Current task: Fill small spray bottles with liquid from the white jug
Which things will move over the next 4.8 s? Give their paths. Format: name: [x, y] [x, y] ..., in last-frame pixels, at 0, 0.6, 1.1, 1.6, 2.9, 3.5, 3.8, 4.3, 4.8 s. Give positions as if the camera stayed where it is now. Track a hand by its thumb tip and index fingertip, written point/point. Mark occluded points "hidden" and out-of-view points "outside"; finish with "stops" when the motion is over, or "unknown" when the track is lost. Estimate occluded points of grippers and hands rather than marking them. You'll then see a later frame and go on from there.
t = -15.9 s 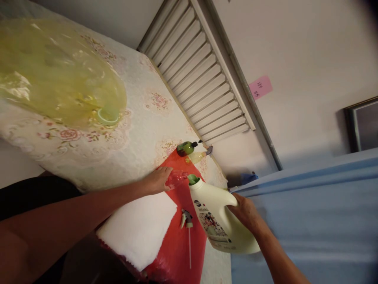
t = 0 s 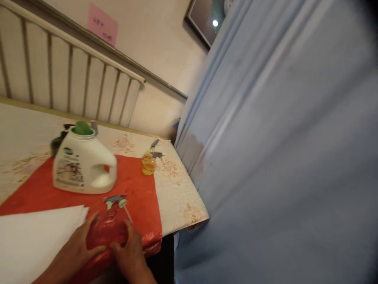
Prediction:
clear pink spray bottle: [108, 230] [105, 234] [104, 234] [103, 233] [100, 238] stops
grey trigger spray head with tube: [116, 202] [116, 202] [116, 205] [136, 180] [114, 219] [112, 218] [114, 216] [112, 214] [114, 210]
left hand: [103, 240]/[98, 212] [98, 250]/[93, 223] [96, 254]/[95, 223] [96, 255]/[93, 224] stops
right hand: [112, 250]/[125, 220] [134, 214]/[133, 210] [115, 209]/[120, 207] [136, 184]/[137, 184] [106, 225]/[103, 221] [103, 225]/[109, 218] [101, 225]/[111, 215] [104, 226]/[106, 218] [103, 228]/[105, 219]

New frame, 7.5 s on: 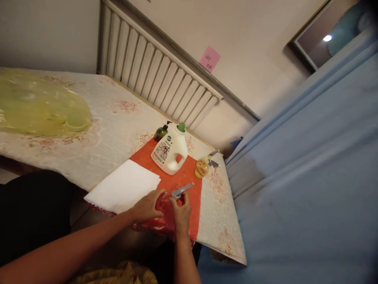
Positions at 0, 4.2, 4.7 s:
clear pink spray bottle: [164, 204] [193, 154] [193, 154]
grey trigger spray head with tube: [181, 191] [201, 148] [201, 148]
right hand: [172, 197]/[177, 192] [179, 138]/[182, 135] unknown

